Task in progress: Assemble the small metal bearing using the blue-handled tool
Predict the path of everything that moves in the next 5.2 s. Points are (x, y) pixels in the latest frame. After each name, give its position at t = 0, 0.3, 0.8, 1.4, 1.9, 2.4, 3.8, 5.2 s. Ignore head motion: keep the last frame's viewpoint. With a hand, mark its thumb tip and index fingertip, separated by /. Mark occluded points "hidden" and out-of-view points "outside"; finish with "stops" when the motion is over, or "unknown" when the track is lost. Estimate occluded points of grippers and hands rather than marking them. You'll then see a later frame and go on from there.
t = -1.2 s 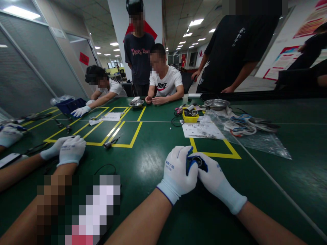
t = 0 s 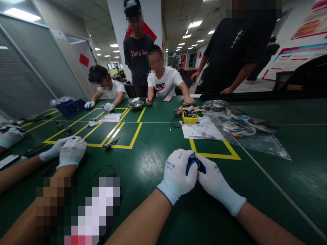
left hand: (195, 164)/(196, 155) (195, 163)/(195, 153) (194, 164)/(195, 153) (193, 163)/(195, 155) (194, 164)/(194, 154) (195, 165)/(195, 155) (194, 163)/(194, 155) (200, 170)/(196, 155)
right hand: (190, 164)/(186, 163) (190, 164)/(186, 162) (190, 165)/(186, 162) (189, 164)/(186, 162) (193, 158)/(196, 142) (191, 159)/(192, 144) (191, 160)/(189, 146) (188, 160)/(199, 140)

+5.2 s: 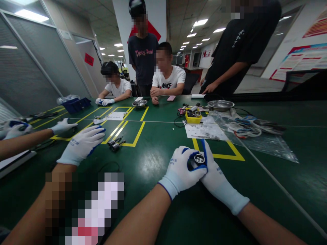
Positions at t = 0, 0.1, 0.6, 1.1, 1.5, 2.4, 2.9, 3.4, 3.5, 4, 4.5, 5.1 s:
metal cylindrical bearing assembly: (199, 160) (199, 159) (167, 146) (161, 147) (162, 150) (165, 151) (167, 153) (168, 152) (168, 152) (170, 153) (176, 157) (187, 160)
left hand: (203, 170)/(199, 154) (202, 168)/(199, 155) (172, 150)/(165, 144) (164, 152)/(156, 144) (164, 153)/(157, 146) (171, 149)/(167, 147) (173, 147)/(172, 153) (173, 147)/(169, 145) (173, 147)/(170, 146) (175, 149)/(172, 147) (182, 156)/(178, 143) (189, 161)/(188, 152)
right hand: (191, 159)/(203, 140) (192, 160)/(202, 141) (193, 157)/(199, 145) (189, 167)/(188, 155) (180, 190)/(174, 172) (176, 187)/(173, 170) (182, 155)/(180, 153) (189, 158)/(189, 152) (188, 155)/(184, 152) (181, 155)/(180, 153) (177, 163)/(175, 157) (186, 157)/(184, 155)

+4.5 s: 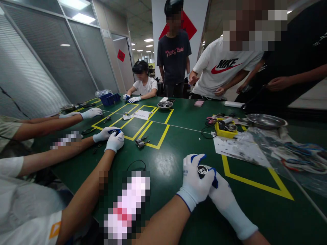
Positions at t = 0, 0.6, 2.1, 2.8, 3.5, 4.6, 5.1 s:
metal cylindrical bearing assembly: (202, 171) (215, 176) (215, 174) (214, 175) (211, 173) (210, 173) (213, 174)
left hand: (210, 171)/(207, 157) (218, 179)/(218, 169) (215, 177)/(215, 170) (215, 176)/(214, 173) (212, 174)/(211, 174) (210, 173)/(210, 176) (203, 169)/(207, 171)
right hand: (201, 176)/(199, 168) (214, 173)/(210, 169) (209, 172)/(206, 170) (208, 173)/(205, 171) stops

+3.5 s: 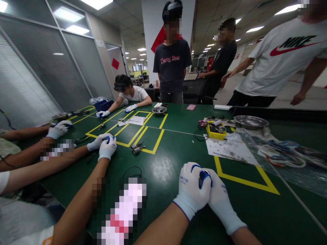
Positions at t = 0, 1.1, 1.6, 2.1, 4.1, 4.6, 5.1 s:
metal cylindrical bearing assembly: (205, 175) (204, 175) (207, 176) (220, 176) hidden hidden (141, 120)
left hand: (206, 176)/(205, 176) (204, 175)/(204, 178) (197, 171)/(201, 173) unknown
right hand: (201, 176)/(198, 173) (201, 176)/(198, 173) (202, 177)/(199, 174) (212, 171)/(211, 169) (201, 173)/(205, 166) (207, 183)/(209, 177) (202, 174)/(202, 173)

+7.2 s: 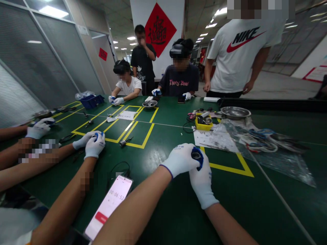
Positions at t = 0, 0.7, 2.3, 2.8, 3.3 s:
metal cylindrical bearing assembly with shaft: (196, 156) (181, 160) hidden (173, 154) (173, 153)
left hand: (199, 165)/(197, 155) (184, 163)/(180, 156) unknown
right hand: (189, 160)/(196, 150) (183, 163)/(182, 156) unknown

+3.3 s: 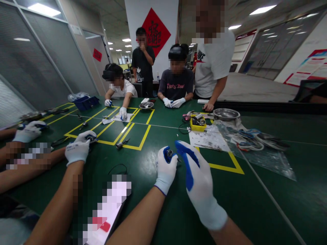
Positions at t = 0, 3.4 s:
metal cylindrical bearing assembly with shaft: (170, 154) (182, 166)
left hand: (173, 153)/(168, 148) (124, 120)/(120, 121)
right hand: (183, 161)/(180, 149) (179, 166)/(181, 163)

